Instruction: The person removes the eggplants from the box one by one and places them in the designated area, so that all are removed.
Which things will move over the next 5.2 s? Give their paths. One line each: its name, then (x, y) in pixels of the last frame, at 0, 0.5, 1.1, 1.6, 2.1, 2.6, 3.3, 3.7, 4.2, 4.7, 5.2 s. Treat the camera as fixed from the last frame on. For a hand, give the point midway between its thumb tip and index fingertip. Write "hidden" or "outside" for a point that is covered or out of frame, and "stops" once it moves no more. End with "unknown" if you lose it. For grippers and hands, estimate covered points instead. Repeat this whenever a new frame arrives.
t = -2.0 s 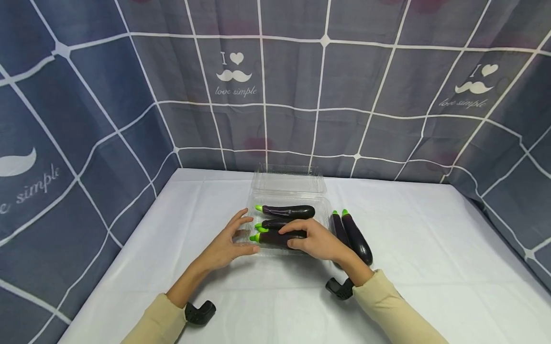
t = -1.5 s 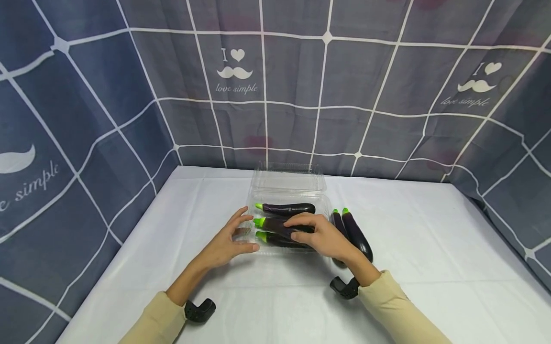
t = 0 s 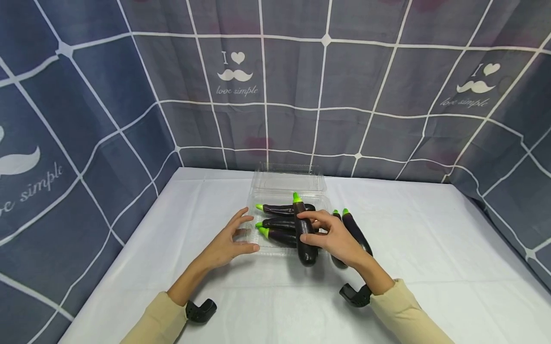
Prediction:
dark purple eggplant with green stem: (304, 230) (307, 232) (321, 232) (339, 229) (364, 228) (380, 231) (376, 235) (373, 236) stops
right hand: (297, 228) (299, 230) (314, 228) (337, 225) (360, 221) (376, 224) (370, 230) stops

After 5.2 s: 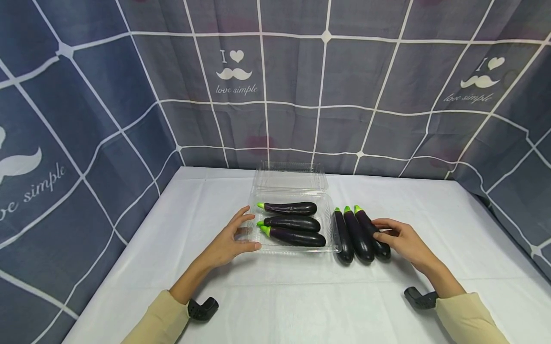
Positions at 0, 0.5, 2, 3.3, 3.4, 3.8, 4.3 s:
right hand: (373, 229) (375, 227) (329, 222) (290, 238) stops

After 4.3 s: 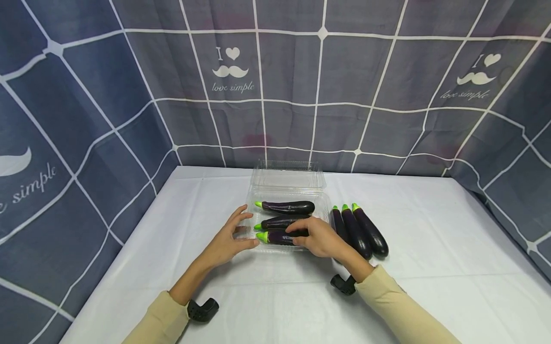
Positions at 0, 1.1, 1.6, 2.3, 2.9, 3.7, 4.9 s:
dark purple eggplant with green stem: (288, 238) (289, 236) (294, 223) (307, 214) (308, 216) (308, 217) (346, 222)
right hand: (287, 239) (287, 234) (292, 221) (302, 213) (305, 212) (304, 212) (342, 220)

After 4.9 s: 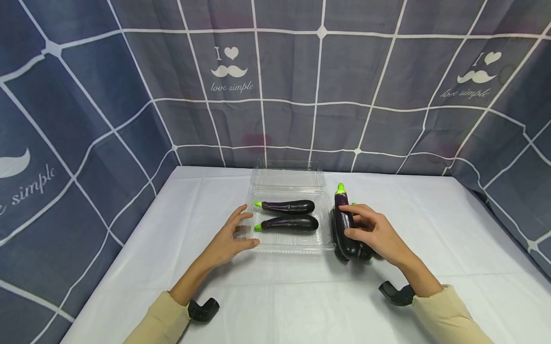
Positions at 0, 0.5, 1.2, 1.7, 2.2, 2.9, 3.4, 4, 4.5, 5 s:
dark purple eggplant with green stem: (345, 222) (371, 221) (386, 224) (391, 225) (392, 227) (387, 230) stops
right hand: (342, 220) (365, 218) (381, 221) (386, 220) (389, 221) (384, 224) stops

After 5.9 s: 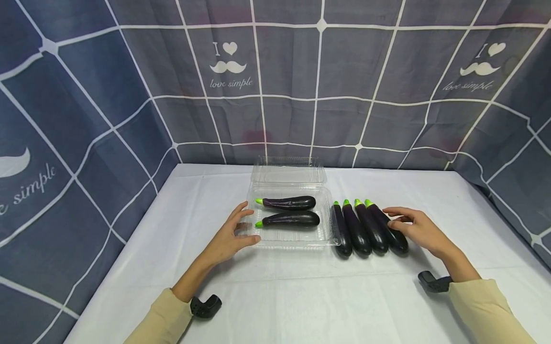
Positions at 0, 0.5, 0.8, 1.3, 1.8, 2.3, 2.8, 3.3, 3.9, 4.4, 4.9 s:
dark purple eggplant with green stem: (288, 219) (288, 219) (288, 219) (288, 219) (288, 219) (287, 217) (288, 221) (287, 225) (286, 223) (290, 217) (296, 209)
right hand: (387, 217) (383, 210) (363, 207) (326, 206) (296, 211) (288, 216) (286, 222) (285, 227) (284, 225) (287, 216) (292, 207)

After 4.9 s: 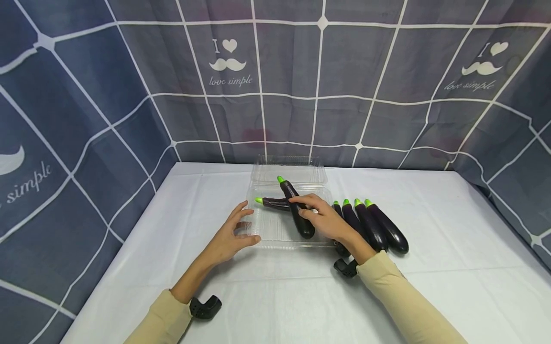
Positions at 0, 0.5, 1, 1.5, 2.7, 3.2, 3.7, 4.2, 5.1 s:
dark purple eggplant with green stem: (296, 208) (300, 206) (300, 207) (303, 203) (336, 211) (361, 207) (387, 213) (403, 217) (405, 222)
right hand: (292, 207) (295, 205) (295, 207) (300, 204) (333, 212) (359, 205) (385, 211) (401, 215) (402, 219)

